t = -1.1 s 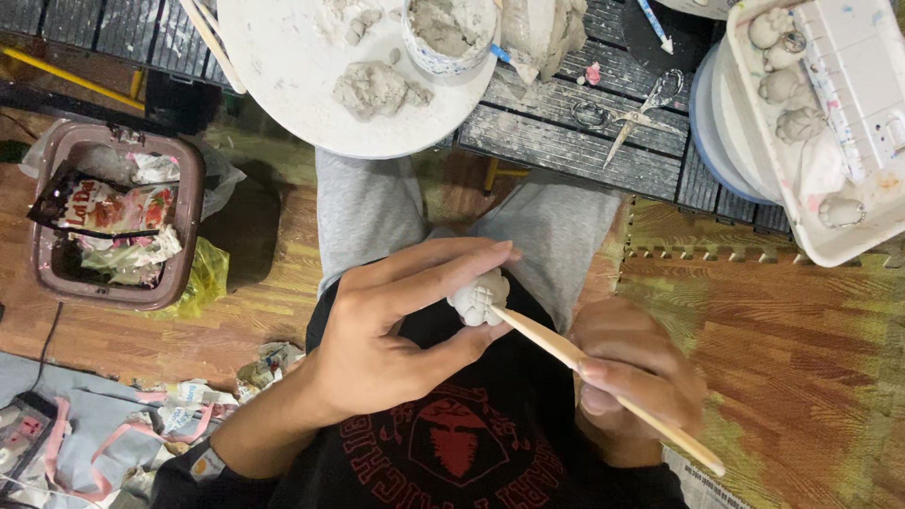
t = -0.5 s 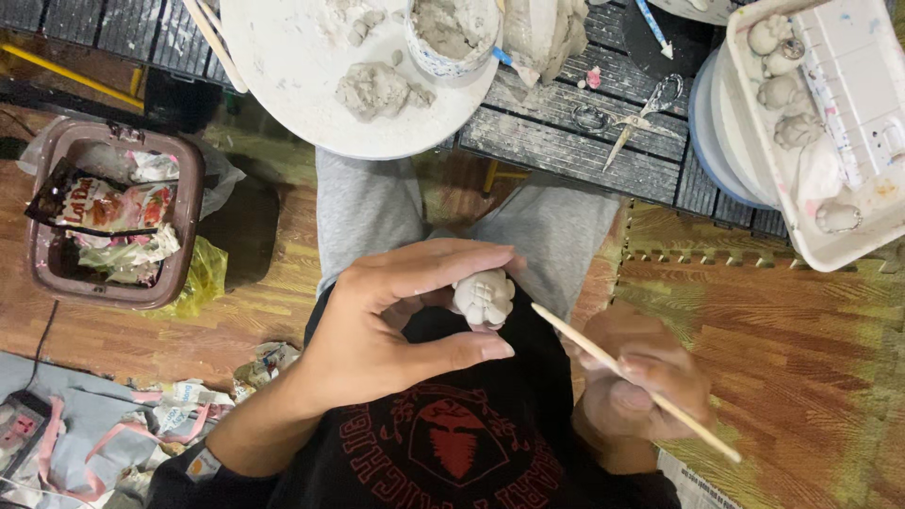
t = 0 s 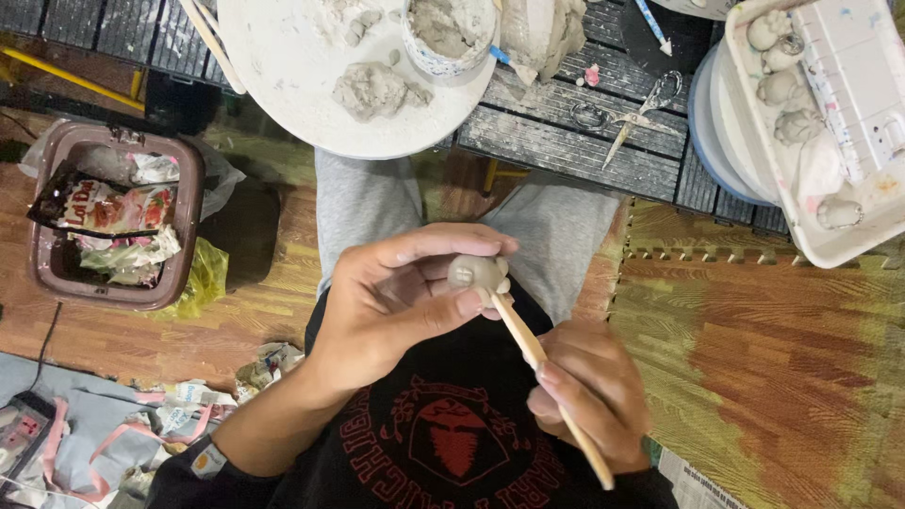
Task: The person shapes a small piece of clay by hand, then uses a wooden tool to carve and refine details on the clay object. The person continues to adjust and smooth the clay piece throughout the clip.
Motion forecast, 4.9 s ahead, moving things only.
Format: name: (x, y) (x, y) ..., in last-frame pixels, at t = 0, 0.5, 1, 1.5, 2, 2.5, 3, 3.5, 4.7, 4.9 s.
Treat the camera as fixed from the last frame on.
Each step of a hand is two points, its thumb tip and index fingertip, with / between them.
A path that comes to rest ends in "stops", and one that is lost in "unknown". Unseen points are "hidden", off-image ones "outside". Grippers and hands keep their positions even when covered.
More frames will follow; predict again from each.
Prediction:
small gray clay figurine: (478, 279) (478, 276) (474, 263) (460, 271) (456, 294) (487, 332) (468, 276) (471, 304) (454, 303) (454, 300)
wooden sculpting knife: (554, 389) (563, 375) (579, 374) (603, 386) (651, 388) (680, 402) (625, 350) (640, 338) (604, 354) (602, 357)
left hand: (475, 300)/(492, 248) (460, 282)/(490, 236) (457, 291)/(480, 226) (443, 287)/(481, 234) (406, 298)/(478, 259) (480, 389)/(515, 309) (481, 315)/(498, 244) (467, 339)/(501, 281) (466, 344)/(492, 289) (468, 343)/(491, 286)
right hand: (535, 389)/(545, 373) (558, 395)/(563, 360) (563, 375)/(561, 336) (596, 413)/(583, 361) (657, 411)/(646, 365) (684, 434)/(673, 387) (627, 361)/(621, 336) (643, 341)/(622, 322) (589, 357)/(578, 341) (589, 354)/(580, 341)

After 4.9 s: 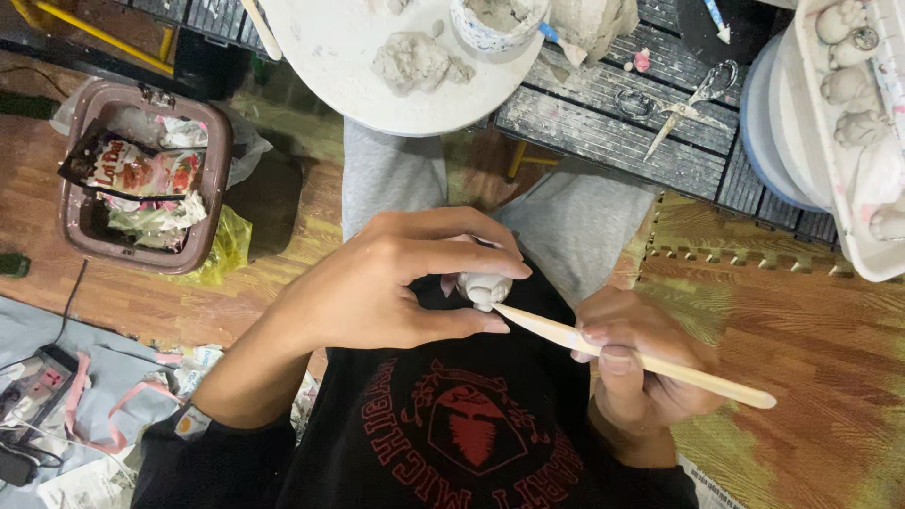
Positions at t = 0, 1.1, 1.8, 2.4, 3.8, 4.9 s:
wooden sculpting knife: (633, 356) (626, 358) (634, 363) (647, 375) (643, 358) (654, 355)
right hand: (620, 352)/(610, 338) (597, 342)/(596, 322) (605, 341)/(611, 321) (614, 351)/(623, 329) (609, 333)/(606, 319) (635, 345)/(617, 325)

